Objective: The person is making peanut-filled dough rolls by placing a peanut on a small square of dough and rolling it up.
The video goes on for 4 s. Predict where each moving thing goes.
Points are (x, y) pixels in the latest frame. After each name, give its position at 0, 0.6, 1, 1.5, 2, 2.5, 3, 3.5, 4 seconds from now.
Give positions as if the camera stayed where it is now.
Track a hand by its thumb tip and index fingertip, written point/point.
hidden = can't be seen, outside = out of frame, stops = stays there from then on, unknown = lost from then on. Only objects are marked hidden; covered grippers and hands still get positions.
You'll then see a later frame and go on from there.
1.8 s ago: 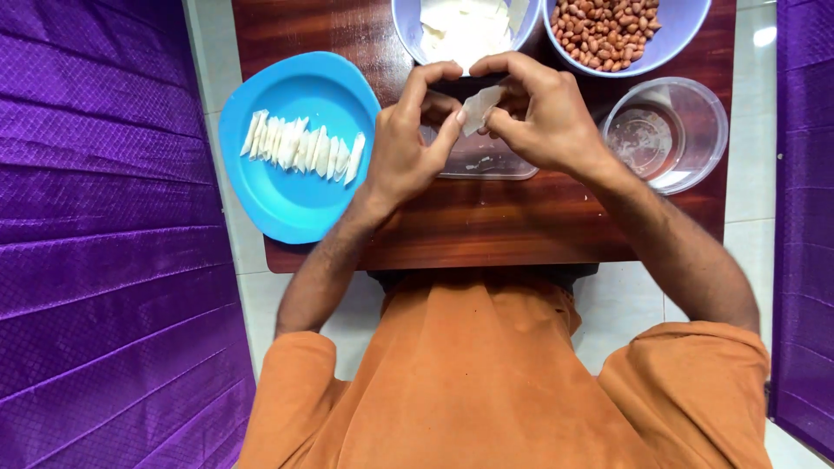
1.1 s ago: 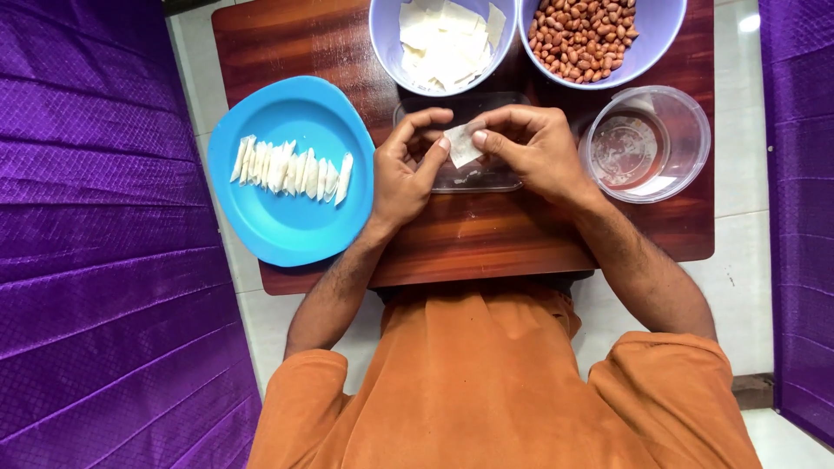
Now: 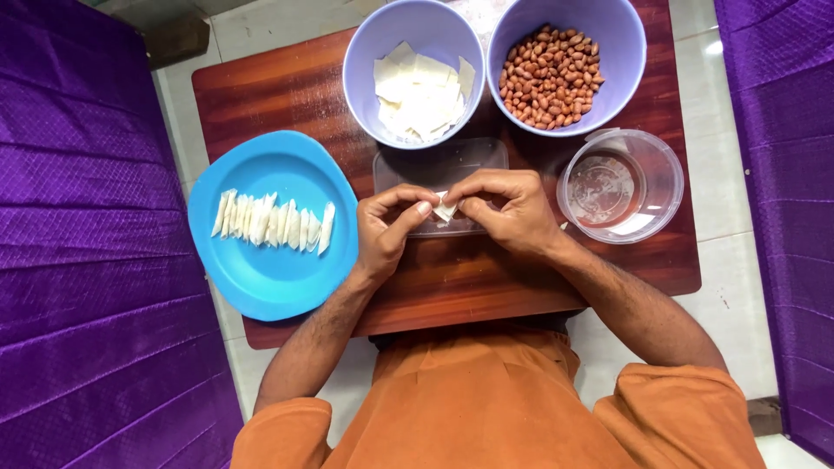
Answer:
small white dough square: (444, 207) (441, 201) (440, 208) (436, 211) (435, 204) (437, 196) (441, 206) (444, 190) (444, 188)
left hand: (424, 207)/(431, 201) (422, 210)/(428, 209) (430, 213)/(430, 207) (426, 203)/(424, 193) (425, 204)/(421, 192) (421, 195)/(422, 185) (432, 204)/(427, 187) (428, 200)/(414, 181) (433, 202)/(445, 196)
right hand: (462, 203)/(449, 201) (472, 175)/(461, 166) (448, 195)/(441, 188) (444, 210)/(440, 200) (443, 200)/(439, 189) (446, 197)/(441, 187) (449, 192)/(445, 185) (459, 175)/(455, 152) (457, 183)/(455, 172)

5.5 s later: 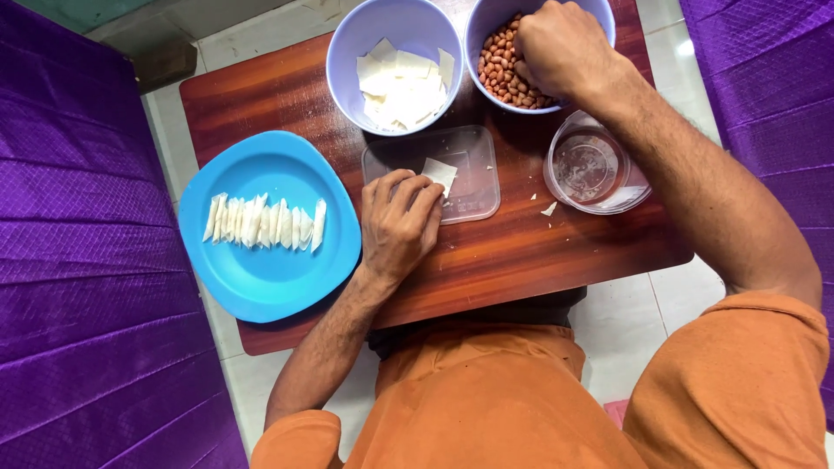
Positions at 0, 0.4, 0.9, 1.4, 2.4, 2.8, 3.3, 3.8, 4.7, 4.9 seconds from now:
right hand: (527, 59)/(529, 51) (545, 52)/(541, 49) (532, 39)/(537, 29) (537, 20)/(544, 16) (536, 52)/(549, 49) (460, 142)/(454, 138) (453, 190)/(447, 188) (453, 196)/(448, 189) stops

